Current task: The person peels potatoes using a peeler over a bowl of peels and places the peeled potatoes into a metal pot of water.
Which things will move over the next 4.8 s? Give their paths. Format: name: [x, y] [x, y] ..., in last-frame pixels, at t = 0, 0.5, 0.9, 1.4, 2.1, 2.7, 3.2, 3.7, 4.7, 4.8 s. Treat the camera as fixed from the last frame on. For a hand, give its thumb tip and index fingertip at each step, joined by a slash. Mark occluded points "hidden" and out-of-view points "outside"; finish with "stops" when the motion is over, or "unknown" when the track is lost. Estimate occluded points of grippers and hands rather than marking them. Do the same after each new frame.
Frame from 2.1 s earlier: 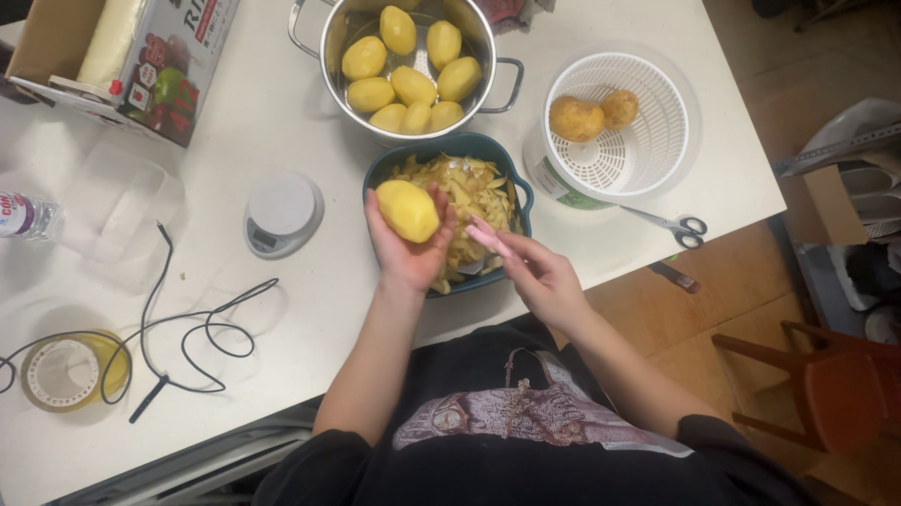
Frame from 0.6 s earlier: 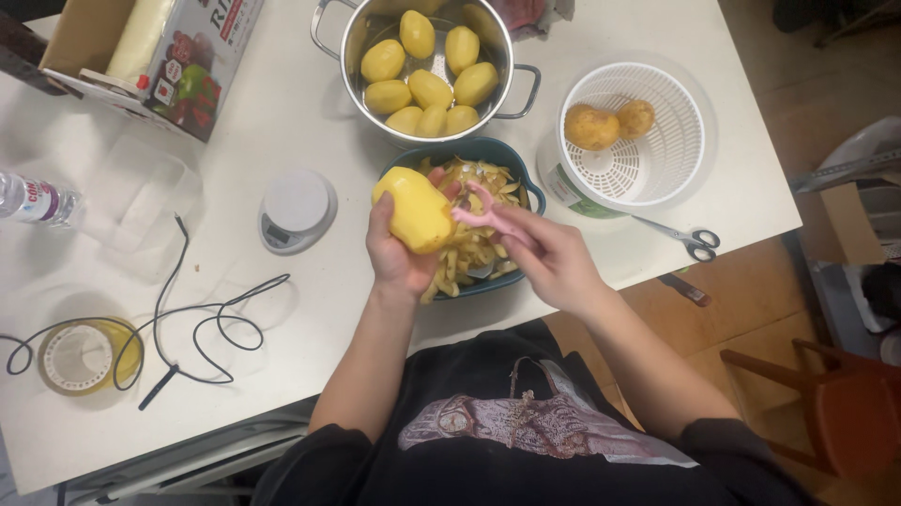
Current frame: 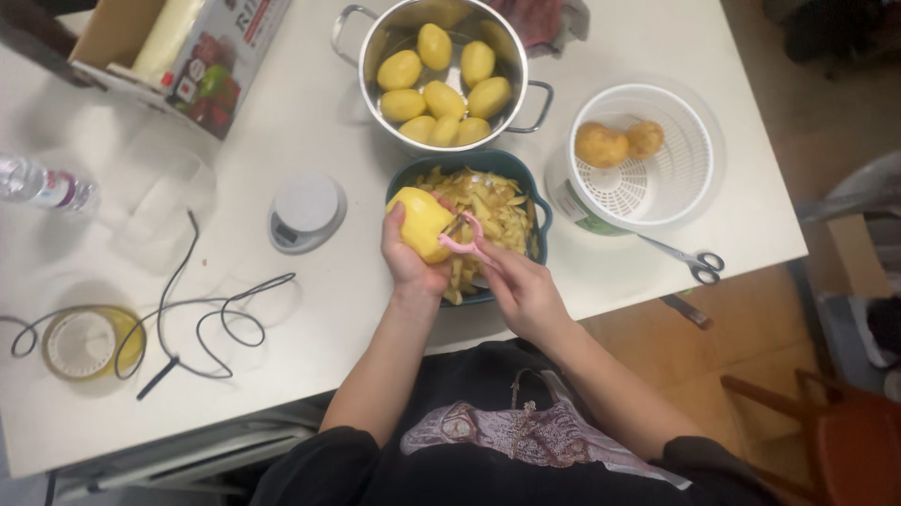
pink Y-shaped peeler: [470, 245] [479, 244] [474, 250] [513, 256] [481, 274] [463, 254] [471, 273] [469, 227] [457, 239] [452, 268]
large peeled potato: [422, 224] [418, 203] [425, 197] [424, 230] [422, 220] [410, 228] [402, 211] [417, 218] [401, 213] [391, 210]
left hand: [397, 206]/[428, 194] [386, 183]/[406, 172] [404, 180]/[425, 170] [395, 218]/[418, 203] [394, 224]/[406, 205] [403, 215]/[407, 208] [379, 210]/[390, 189] [414, 204]/[400, 186] [394, 199]/[393, 188] [377, 195]/[388, 186]
right hand: [486, 271]/[479, 240] [498, 269]/[490, 236] [492, 271]/[483, 243] [531, 269]/[512, 254] [508, 294]/[492, 269] [482, 284]/[470, 255] [488, 290]/[472, 267] [489, 255]/[478, 222] [482, 268]/[468, 239] [473, 293]/[462, 261]

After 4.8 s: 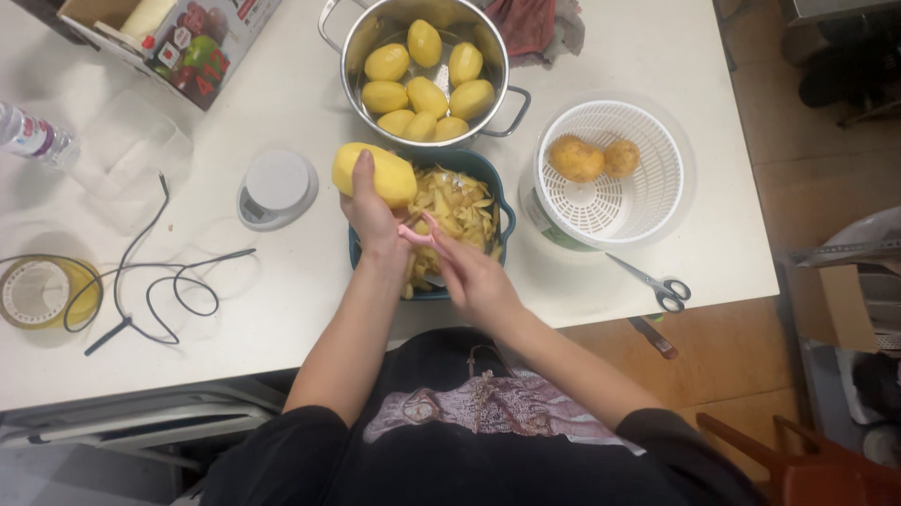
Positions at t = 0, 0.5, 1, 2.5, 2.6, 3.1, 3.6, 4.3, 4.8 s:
pink Y-shaped peeler: [424, 235] [460, 233] [425, 195] [443, 216] [435, 204] [429, 245] [459, 239] [500, 232] [540, 237]
large peeled potato: [374, 174] [393, 185] [404, 187] [380, 179] [383, 179] [359, 186] [380, 219] [428, 240] [461, 134]
left hand: [362, 155]/[375, 152] [359, 165]/[393, 159] [380, 167]/[399, 157] [357, 163]/[365, 156] [359, 158]/[375, 152] [315, 167]/[356, 160] [343, 203]/[393, 190] [447, 267]/[425, 202] [474, 151]/[460, 99]
right hand: [442, 263]/[434, 229] [475, 258]/[467, 227] [450, 220]/[431, 189] [461, 243]/[452, 212] [456, 233]/[448, 205] [448, 261]/[433, 237] [476, 257]/[463, 237] [515, 251]/[504, 226] [549, 260]/[544, 233]

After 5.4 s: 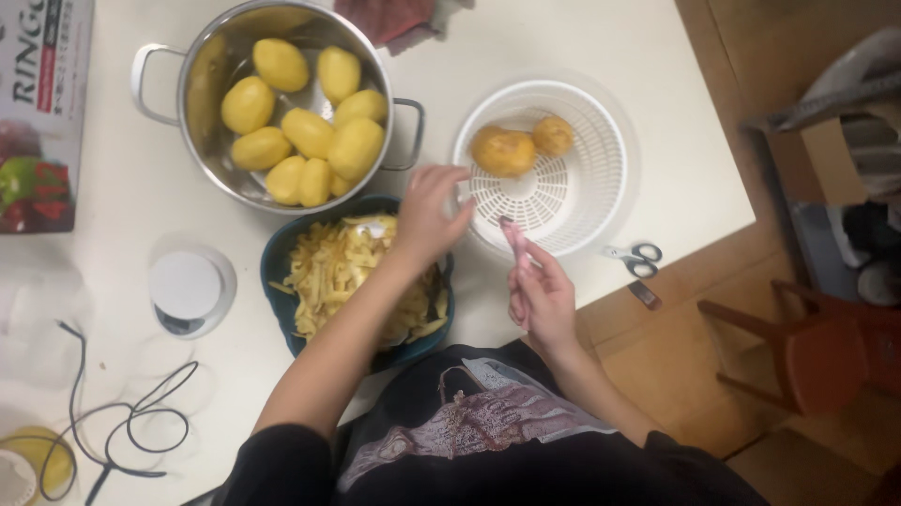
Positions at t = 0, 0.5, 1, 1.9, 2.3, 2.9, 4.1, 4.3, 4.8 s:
pink Y-shaped peeler: [517, 245] [579, 255] [539, 241] [340, 316] [310, 286] [327, 340] [339, 290] [322, 287] [319, 330]
large oblong potato: [503, 150] [494, 135] [454, 200] [281, 264] [305, 295] [256, 270] [306, 277] [305, 284] [282, 256]
left hand: [468, 202]/[465, 174] [498, 138]/[506, 114] [430, 185]/[467, 173] [228, 255]/[270, 226] [268, 272]/[291, 253] [193, 258]/[233, 236] [256, 263]/[291, 242] [272, 267]/[287, 252] [230, 251]/[262, 229]
right hand: [523, 272]/[522, 242] [574, 272]/[583, 245] [539, 270]/[542, 235] [365, 336]/[348, 306] [343, 306]/[321, 280] [352, 358]/[333, 333] [364, 311]/[348, 279] [352, 309]/[335, 280] [346, 344]/[329, 322]

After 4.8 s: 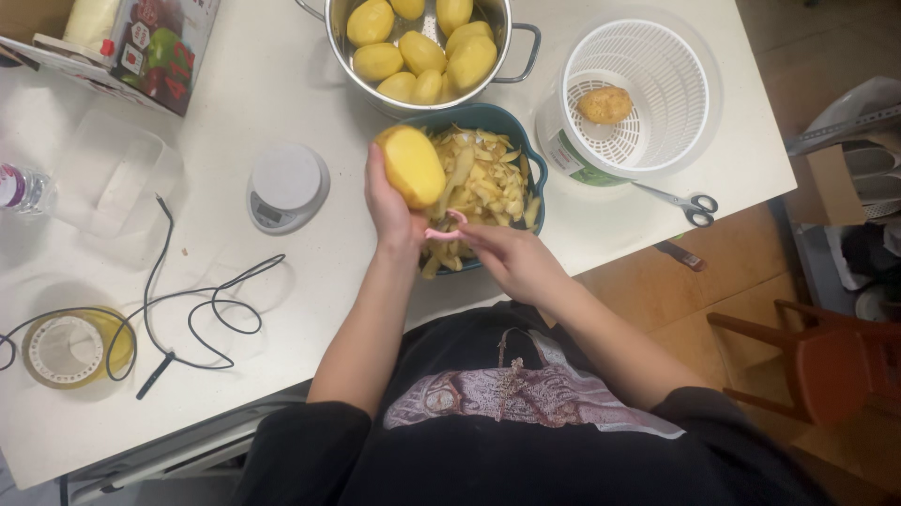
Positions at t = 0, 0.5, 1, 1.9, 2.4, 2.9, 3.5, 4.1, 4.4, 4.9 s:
pink Y-shaped peeler: [450, 232] [457, 216] [502, 201] [484, 211] [447, 213] [482, 184] [457, 223] [478, 223] [472, 225] [493, 218]
large oblong potato: [411, 166] [422, 158] [432, 189] [426, 174] [405, 169] [418, 185] [405, 164] [420, 189] [418, 182] [405, 189]
left hand: [372, 151]/[393, 141] [380, 153]/[421, 142] [399, 165]/[428, 154] [390, 149]/[418, 141] [364, 148]/[395, 140] [382, 158]/[416, 148] [360, 142]/[394, 130] [379, 161]/[427, 152] [379, 158]/[427, 148] [361, 168]/[403, 155]
right hand: [475, 248]/[461, 226] [475, 242]/[469, 215] [517, 225]/[505, 202] [504, 232]/[495, 205] [468, 241]/[455, 215] [501, 206]/[488, 180] [476, 244]/[463, 219] [499, 247]/[485, 219] [493, 251]/[481, 222] [518, 238]/[507, 212]

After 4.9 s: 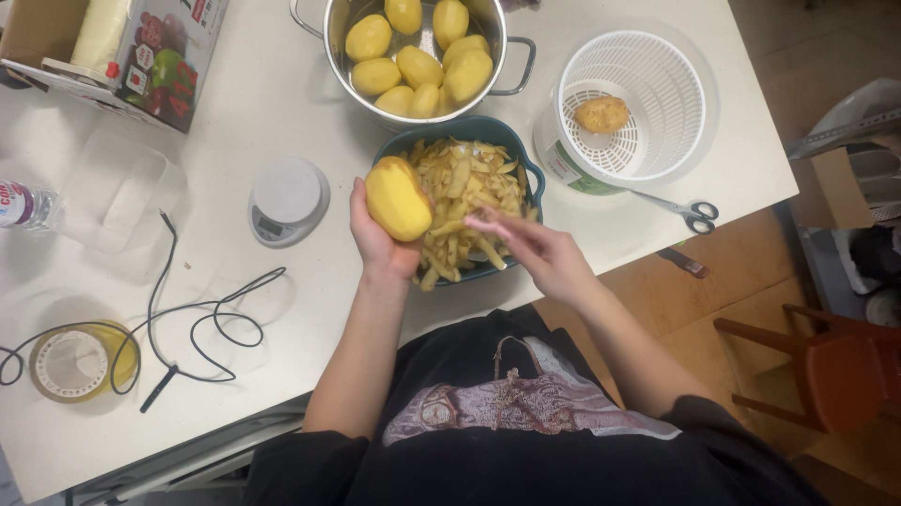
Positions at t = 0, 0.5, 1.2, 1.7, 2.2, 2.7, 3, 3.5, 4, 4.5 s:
pink Y-shaped peeler: [487, 225] [493, 214] [489, 224] [510, 207] [453, 222] [465, 186] [431, 202] [438, 253] [461, 188] [437, 201]
large oblong potato: [398, 198] [413, 198] [416, 200] [426, 204] [400, 187] [407, 184] [394, 188] [394, 198] [409, 194] [403, 182]
left hand: [355, 179]/[396, 165] [373, 177]/[419, 165] [374, 178]/[417, 167] [390, 175]/[427, 165] [360, 169]/[396, 157] [359, 168]/[401, 154] [363, 160]/[394, 152] [356, 173]/[383, 162] [368, 169]/[409, 158] [384, 164]/[414, 151]
right hand: [512, 244]/[500, 219] [506, 241]/[507, 208] [506, 248]/[505, 215] [519, 233]/[520, 201] [474, 245]/[465, 217] [487, 210]/[480, 178] [457, 217]/[443, 188] [457, 267]/[433, 251] [480, 212]/[470, 182] [461, 224]/[450, 192]

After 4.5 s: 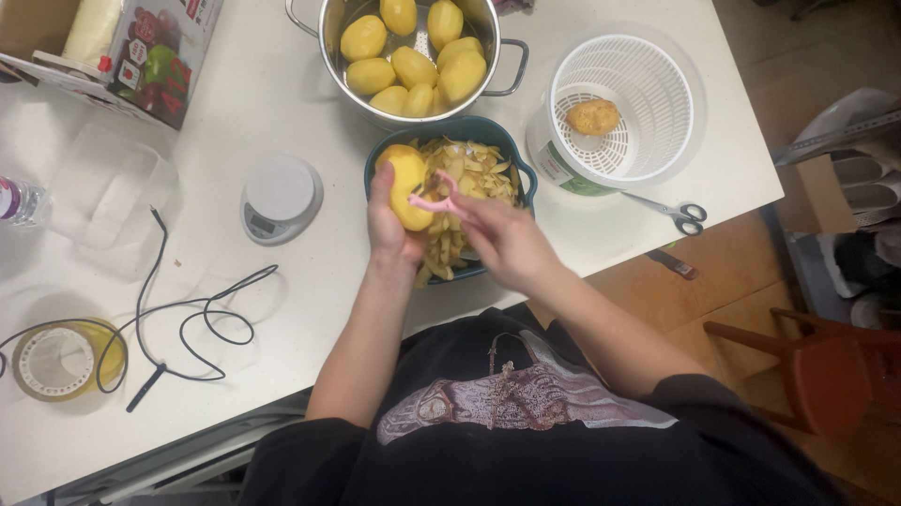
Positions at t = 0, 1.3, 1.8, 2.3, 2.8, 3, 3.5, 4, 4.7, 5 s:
pink Y-shaped peeler: [441, 202] [424, 205] [470, 216] [430, 183] [449, 216] [432, 256] [436, 166] [452, 178] [436, 244] [455, 183]
large oblong potato: [405, 186] [379, 151] [381, 170] [400, 184] [408, 200] [370, 181] [405, 186] [403, 194] [386, 187] [396, 188]
left hand: [388, 167]/[416, 155] [358, 134]/[387, 133] [353, 156]/[371, 143] [366, 161]/[400, 148] [376, 186]/[392, 172] [331, 168]/[363, 152] [378, 168]/[401, 154] [371, 178]/[403, 161] [352, 175]/[377, 159] [361, 174]/[392, 156]
right hand: [463, 225]/[453, 194] [446, 231]/[437, 196] [483, 241]/[472, 210] [456, 204]/[444, 173] [469, 239]/[456, 207] [455, 273]/[439, 248] [459, 186]/[444, 152] [475, 201]/[463, 173] [459, 261]/[445, 234] [477, 205]/[460, 174]

